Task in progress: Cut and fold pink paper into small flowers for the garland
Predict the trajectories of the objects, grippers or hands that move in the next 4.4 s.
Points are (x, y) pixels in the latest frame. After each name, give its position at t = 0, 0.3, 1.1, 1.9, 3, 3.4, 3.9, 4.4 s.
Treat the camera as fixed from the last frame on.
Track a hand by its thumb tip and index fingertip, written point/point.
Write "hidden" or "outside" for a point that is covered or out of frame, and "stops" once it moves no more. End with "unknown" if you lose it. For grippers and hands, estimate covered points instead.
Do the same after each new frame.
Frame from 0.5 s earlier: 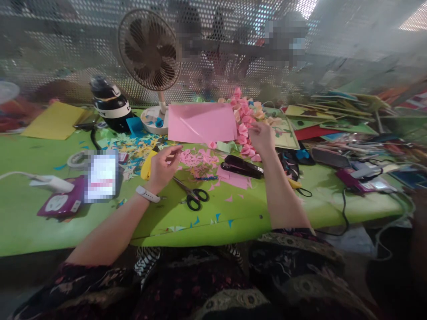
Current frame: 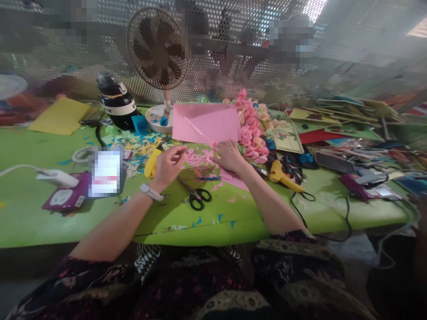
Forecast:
small pink paper flower: (215, 147) (198, 137) (189, 143) (192, 157) stops
left hand: (186, 153)/(188, 149) (182, 149)/(181, 140) (180, 150)/(184, 145) (188, 165)/(191, 166) (153, 148)/(157, 146) (152, 148)/(150, 147) (168, 166)/(166, 167) (196, 169)/(191, 168)
right hand: (210, 157)/(213, 154) (212, 155)/(195, 146) (205, 158)/(194, 153) (223, 171)/(221, 173) (240, 156)/(238, 159) (244, 152)/(242, 154) (240, 160)/(238, 162) (247, 171)/(244, 164)

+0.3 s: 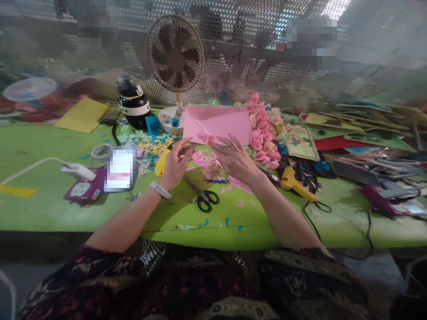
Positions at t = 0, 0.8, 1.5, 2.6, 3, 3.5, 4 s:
small pink paper flower: (209, 140) (200, 144) (201, 159) stops
black stapler: (267, 174) (267, 174) (267, 174) (267, 174) (267, 174) (267, 174) (257, 171)
left hand: (193, 150)/(192, 141) (190, 151)/(194, 146) (197, 166)/(200, 167) (164, 148)/(168, 146) (163, 148)/(161, 147) (178, 167)/(175, 167) (205, 171)/(200, 169)
right hand: (221, 158)/(205, 148) (215, 160)/(204, 155) (232, 175)/(230, 177) (251, 160)/(249, 163) (255, 156)/(253, 159) (250, 164)/(249, 166) (256, 175)/(254, 169)

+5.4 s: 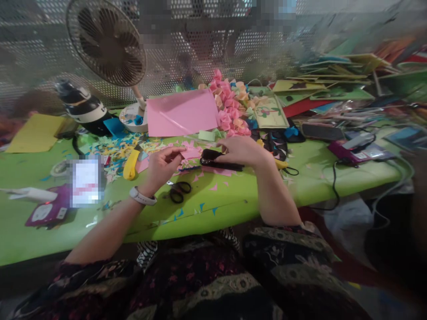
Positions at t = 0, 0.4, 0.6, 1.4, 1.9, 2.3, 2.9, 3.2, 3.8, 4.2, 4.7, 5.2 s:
black-handled scissors: (177, 188) (177, 188) (177, 188) (176, 188) (181, 186) (179, 169) stops
pink paper rectangle: (189, 151) (184, 152) (185, 152) (152, 137) (144, 142) (146, 144) (150, 150) stops
left hand: (183, 154)/(185, 151) (177, 151)/(174, 142) (181, 154)/(177, 149) (163, 143)/(159, 142) (151, 147)/(154, 149) (151, 148)/(152, 148) (157, 151)/(158, 154) (159, 154)/(160, 157) stops
right hand: (218, 156)/(219, 150) (260, 153)/(259, 147) (264, 162)/(263, 155) (185, 191)/(186, 184) (189, 191)/(190, 188) (173, 175)/(184, 173) (168, 179)/(182, 175) stops

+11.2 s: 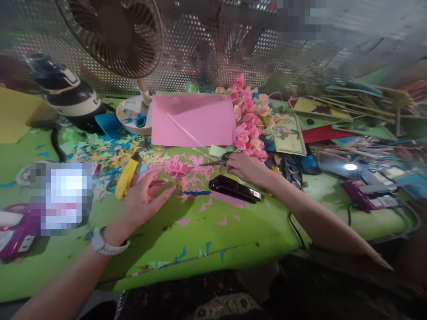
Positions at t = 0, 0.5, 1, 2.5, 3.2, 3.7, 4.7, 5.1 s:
black-handled scissors: (222, 161) (218, 168) (212, 180) stops
blue pen: (196, 193) (196, 193) (196, 193) (197, 190) (204, 186) (191, 189) (190, 194) (189, 194)
small pink paper cutout: hidden hidden (190, 184) (183, 189) (192, 186) (179, 190) (177, 193) (177, 194)
left hand: (173, 187)/(163, 169) (179, 199)/(183, 192) (173, 187)/(174, 191) (180, 198)/(183, 192) (179, 195)/(181, 191) (177, 193)/(178, 190) (175, 196)/(174, 189) (175, 196)/(174, 191)
right hand: (230, 168)/(229, 172) (204, 187)/(202, 191) (194, 188)/(191, 187) (177, 188)/(185, 185) (188, 183)/(197, 180) (184, 193)/(188, 198) (178, 196)/(188, 202) (178, 199)/(186, 204)

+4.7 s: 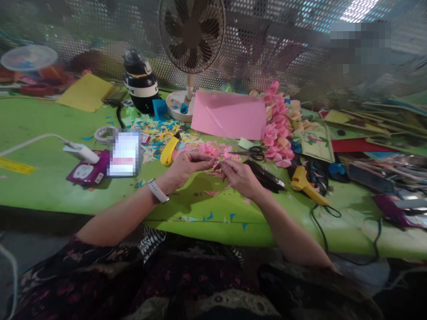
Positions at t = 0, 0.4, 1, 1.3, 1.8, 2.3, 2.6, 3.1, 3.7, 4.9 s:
small pink paper cutout: (216, 163) (216, 164) (215, 163) (216, 162) (216, 164) (216, 163) (215, 162) (209, 156) (210, 156) (211, 159)
left hand: (215, 164)/(213, 161) (216, 164)/(213, 162) (216, 163)/(214, 160) (216, 160)/(213, 163) (215, 163)/(214, 163) (216, 163)/(215, 164) (216, 161)/(211, 164) (210, 154)/(206, 153) (210, 154)/(207, 154) (211, 156)/(209, 157)
right hand: (219, 163)/(222, 175) (218, 166)/(220, 176) (216, 167)/(214, 176) (216, 166)/(217, 176) (216, 166)/(213, 175) (215, 167)/(213, 175) (213, 168)/(209, 171) (212, 170)/(208, 166) (212, 171)/(210, 169) (213, 170)/(211, 168)

